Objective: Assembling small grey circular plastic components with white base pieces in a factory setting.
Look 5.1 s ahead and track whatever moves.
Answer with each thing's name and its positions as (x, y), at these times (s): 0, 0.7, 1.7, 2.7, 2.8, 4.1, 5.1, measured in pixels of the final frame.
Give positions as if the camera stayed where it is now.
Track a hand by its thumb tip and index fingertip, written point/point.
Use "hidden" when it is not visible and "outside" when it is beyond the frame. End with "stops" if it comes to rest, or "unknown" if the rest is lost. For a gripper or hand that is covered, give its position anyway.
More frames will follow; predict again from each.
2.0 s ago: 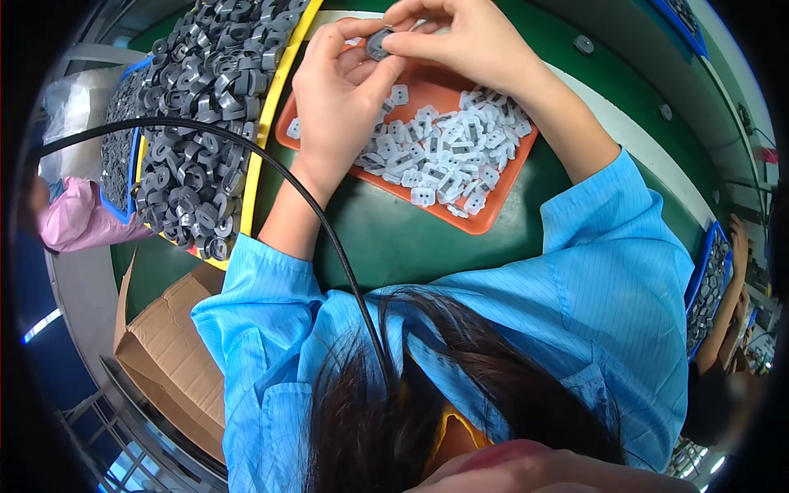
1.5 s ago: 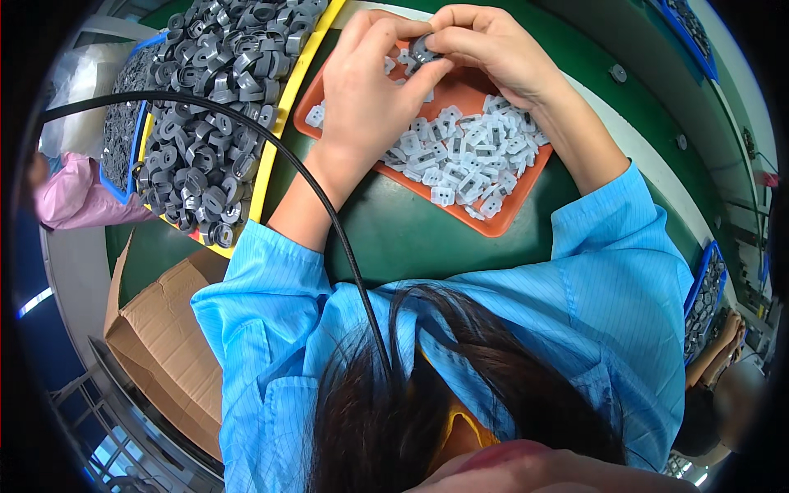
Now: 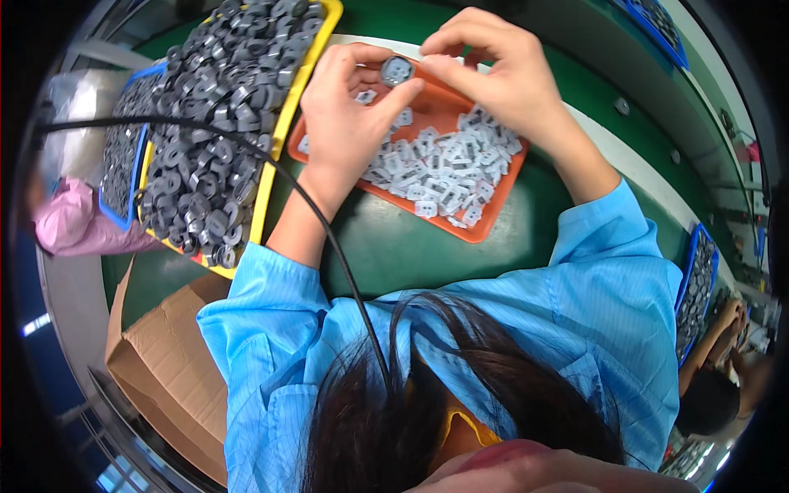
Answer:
grey round plastic housing: (396, 71) (396, 77) (461, 22) (634, 160) stops
grey round plastic housing: hidden hidden hidden (360, 63) (361, 62) (385, 70) (424, 70)
left hand: (419, 83)/(390, 60) (410, 89)/(399, 54) (383, 63)/(374, 37) (369, 72)/(362, 52) (372, 73)/(364, 52) (397, 78)/(372, 55) (423, 87)/(414, 50)
right hand: (425, 65)/(427, 50) (416, 73)/(407, 74) (467, 29)/(466, 21) (410, 89)/(389, 80) (410, 87)/(389, 78) (390, 68)/(391, 64) (428, 64)/(411, 53)

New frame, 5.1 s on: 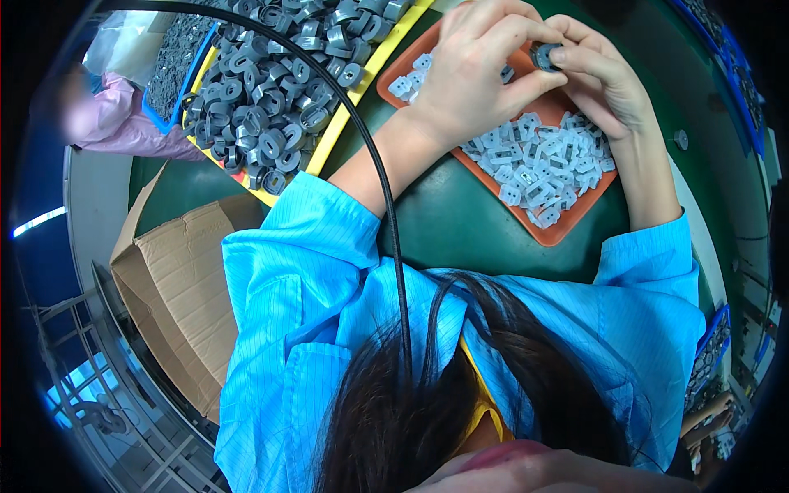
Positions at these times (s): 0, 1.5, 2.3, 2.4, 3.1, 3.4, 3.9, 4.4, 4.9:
grey round plastic housing: (546, 57) hidden (724, 224) stops
grey round plastic housing: hidden (521, 21) (543, 43) (540, 47) (559, 55) outside (665, 108) stops
grey round plastic housing: hidden (482, 37) (509, 54) (504, 52) (520, 49) (505, 23) (504, 27) (497, 54) (525, 55)
white plastic base piece: hidden (539, 23) (536, 36) (534, 47) (560, 55) hidden hidden hidden hidden
white plastic base piece: hidden hidden hidden hidden hidden hidden hidden (518, 69) (522, 54)
left hand: (548, 73)/(555, 35) (508, 43)/(501, 8) (535, 56)/(526, 20) (535, 63)/(526, 26) (536, 65)/(529, 36) (524, 46)/(509, 10) (512, 44)/(503, 10) (502, 69)/(498, 31) (524, 66)/(528, 34)
right hand: (555, 53)/(540, 36) (545, 28)/(532, 28) (534, 43)/(523, 41) (539, 46)/(526, 43) (567, 51)/(552, 30) (555, 4)/outside (510, 100)/(513, 83) (529, 75)/(534, 67) (532, 57)/(536, 59)

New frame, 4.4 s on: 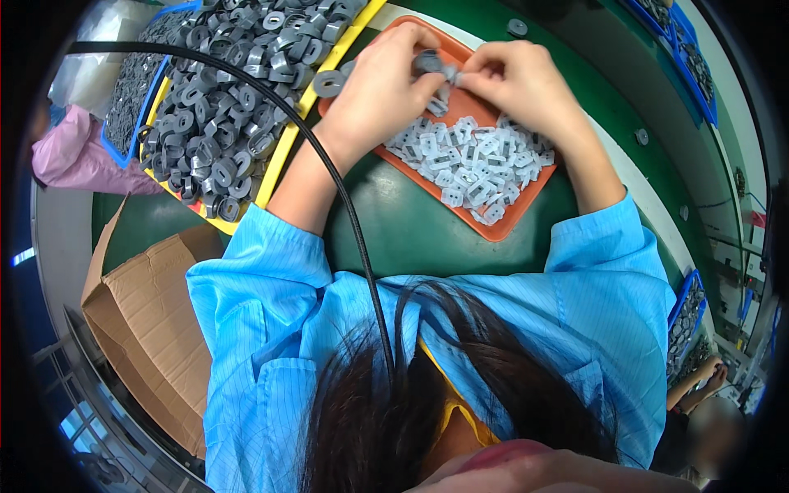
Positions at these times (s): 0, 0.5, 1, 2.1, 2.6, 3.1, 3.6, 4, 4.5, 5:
grey round plastic housing: (428, 63) (456, 61) (457, 62) (506, 11) (635, 132) stops
grey round plastic housing: hidden hidden hidden (404, 83) (416, 27) (433, 32) (449, 44) (446, 41) (452, 41) (465, 67)
grey round plastic housing: hidden hidden hidden hidden hidden hidden (418, 55) (423, 58) (432, 60) (435, 73)
white plastic base piece: hidden hidden hidden hidden hidden (456, 46) (473, 28) (468, 40) (466, 54) (465, 67)
left hand: (435, 77)/(430, 41) (456, 71)/(458, 40) (464, 77)/(463, 42) (362, 104)/(366, 81) (417, 42)/(411, 22) (429, 38)/(428, 24) (446, 55)/(443, 34) (451, 63)/(453, 32) (453, 65)/(441, 37) (455, 82)/(451, 53)
right hand: (462, 79)/(468, 71) (464, 62)/(469, 63) (468, 52)/(462, 53) (493, 18)/(500, 2) (448, 108)/(433, 94) (461, 48)/(454, 48) (476, 33)/(471, 27) (471, 46)/(461, 38) (462, 47)/(466, 33) (467, 69)/(464, 62)

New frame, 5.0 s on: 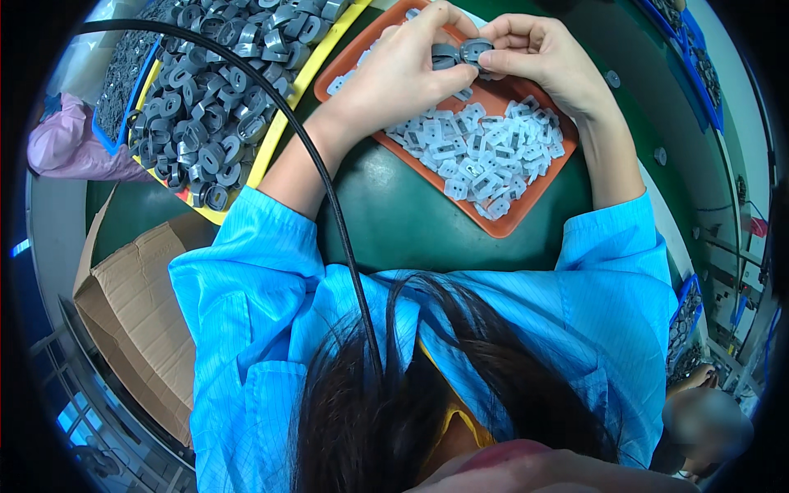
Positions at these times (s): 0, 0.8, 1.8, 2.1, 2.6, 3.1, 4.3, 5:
grey round plastic housing: (476, 52) (481, 42) (482, 22) (492, 19) (506, 15) (517, 12) hidden hidden
grey round plastic housing: (444, 55) (451, 54) (442, 40) (431, 40) (427, 57) (447, 30) (447, 30) (461, 29)
left hand: (465, 66)/(461, 36) (481, 60)/(472, 25) (463, 45)/(458, 28) (432, 13)/(437, 10) (436, 35)/(456, 22) (441, 25)/(447, 16) (461, 50)/(449, 8) (459, 47)/(444, 15)
right hand: (477, 54)/(474, 47) (471, 43)/(466, 33) (485, 24)/(487, 11) (504, 1)/outside (553, 7)/(556, 2) (518, 28)/(523, 22) (465, 25)/(467, 30) (470, 26)/(466, 36)

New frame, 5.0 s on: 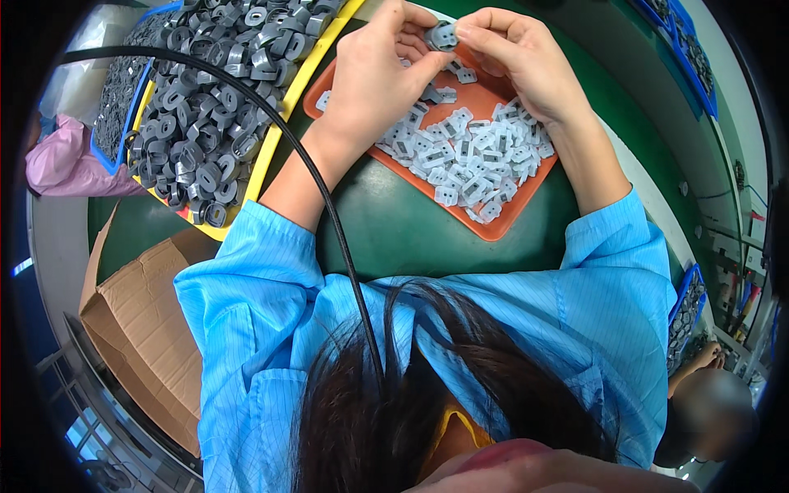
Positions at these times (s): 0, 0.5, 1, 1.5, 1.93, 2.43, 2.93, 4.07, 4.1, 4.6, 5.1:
grey round plastic housing: (443, 37) (453, 36) (451, 42) (470, 39) (500, 1) (612, 94) stops
grey round plastic housing: hidden hidden hidden hidden (420, 84) (426, 42) (430, 30) (456, 42) stops
grey round plastic housing: hidden hidden hidden hidden hidden (399, 43) (402, 32) (433, 44) stops
white plastic base piece: (445, 36) (451, 38) (455, 42) (469, 37) hidden hidden hidden hidden hidden hidden hidden
left hand: (443, 54)/(426, 23) (454, 59)/(439, 26) (452, 62)/(439, 33) (459, 63)/(448, 27) (426, 87)/(461, 58) (420, 41)/(423, 37) (427, 40)/(431, 17) (455, 65)/(446, 29) stops
right hand: (452, 32)/(449, 43) (452, 30)/(446, 31) (456, 42)/(449, 34) (488, 38)/(461, 20) (508, 7)/outside (478, 84)/(454, 70) (469, 76)/(471, 61) (473, 44)/(472, 32) (469, 46)/(470, 35) (480, 55)/(462, 38) (471, 47)/(474, 47)

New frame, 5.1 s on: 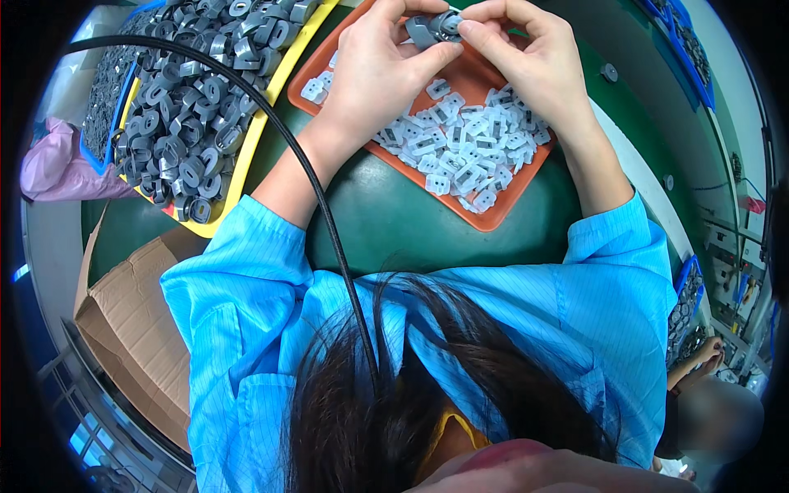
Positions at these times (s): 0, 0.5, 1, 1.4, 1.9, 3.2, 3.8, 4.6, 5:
grey round plastic housing: (448, 26) (451, 38) (451, 39) (477, 39) (508, 1) (597, 69) stops
grey round plastic housing: (420, 31) (429, 41) (418, 44) (444, 43) (409, 16) (441, 36) (457, 45) (467, 40) (483, 36)
white plastic base piece: (451, 25) (456, 38) (455, 40) (489, 42) hidden hidden hidden hidden hidden
left hand: (449, 53)/(435, 18) (451, 57)/(448, 18) (447, 60)/(463, 23) (469, 62)/(480, 11) (435, 40)/(428, 19) (451, 57)/(451, 18) (468, 64)/(476, 19) (471, 56)/(472, 31) (473, 60)/(485, 18)
right hand: (460, 32)/(463, 32) (457, 29)/(453, 30) (460, 48)/(454, 34) (499, 40)/(480, 19) (508, 5)/outside (463, 35)/(456, 39) (465, 41)/(456, 44) (466, 41)/(452, 16) (484, 28)/(456, 8)

